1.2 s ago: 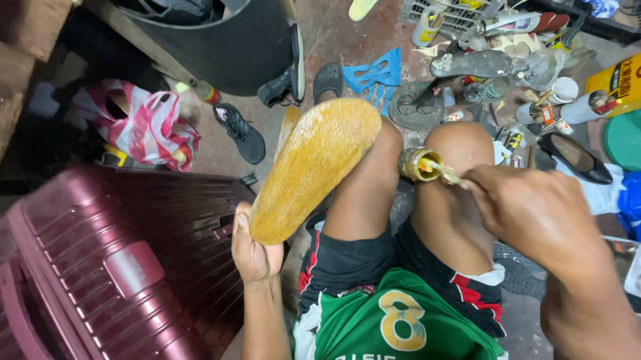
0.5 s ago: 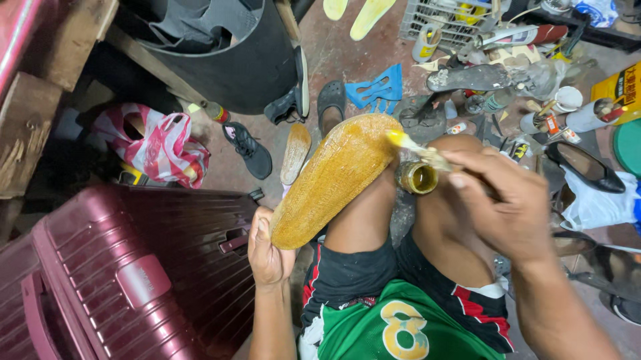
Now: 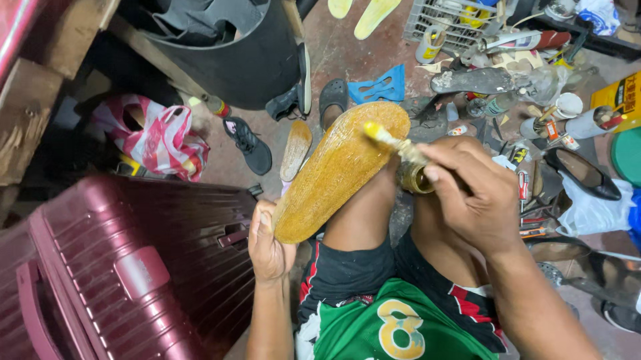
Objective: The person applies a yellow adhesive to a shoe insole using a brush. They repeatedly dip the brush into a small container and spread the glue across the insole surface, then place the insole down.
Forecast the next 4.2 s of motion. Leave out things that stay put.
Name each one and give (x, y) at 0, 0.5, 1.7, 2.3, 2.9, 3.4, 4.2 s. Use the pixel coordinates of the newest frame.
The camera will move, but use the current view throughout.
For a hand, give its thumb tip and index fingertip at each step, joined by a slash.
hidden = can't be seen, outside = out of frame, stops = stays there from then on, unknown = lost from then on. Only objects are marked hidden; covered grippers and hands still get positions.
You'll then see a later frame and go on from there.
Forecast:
yellow-brown shoe insole: (340, 170) (329, 147) (296, 132) (266, 122) (272, 126) (241, 56) (219, 32)
glue-crusted brush: (406, 149) (347, 196) (441, 148) (438, 167) (484, 137) (484, 149) (481, 149)
small glass jar of yellow adhesive: (416, 177) (416, 177) (416, 177) (425, 179) (449, 163) (442, 165) (445, 154)
left hand: (262, 216)/(278, 221) (268, 196)/(287, 187) (246, 192)/(262, 182) (221, 181)/(237, 168) (233, 173)/(246, 163) (209, 95)/(220, 83) (193, 60)/(213, 47)
right hand: (425, 166)/(419, 145) (367, 204)/(358, 188) (461, 171)/(453, 158) (418, 202)/(443, 176) (437, 181)/(462, 152) (437, 185)/(455, 153) (437, 180)/(461, 143)

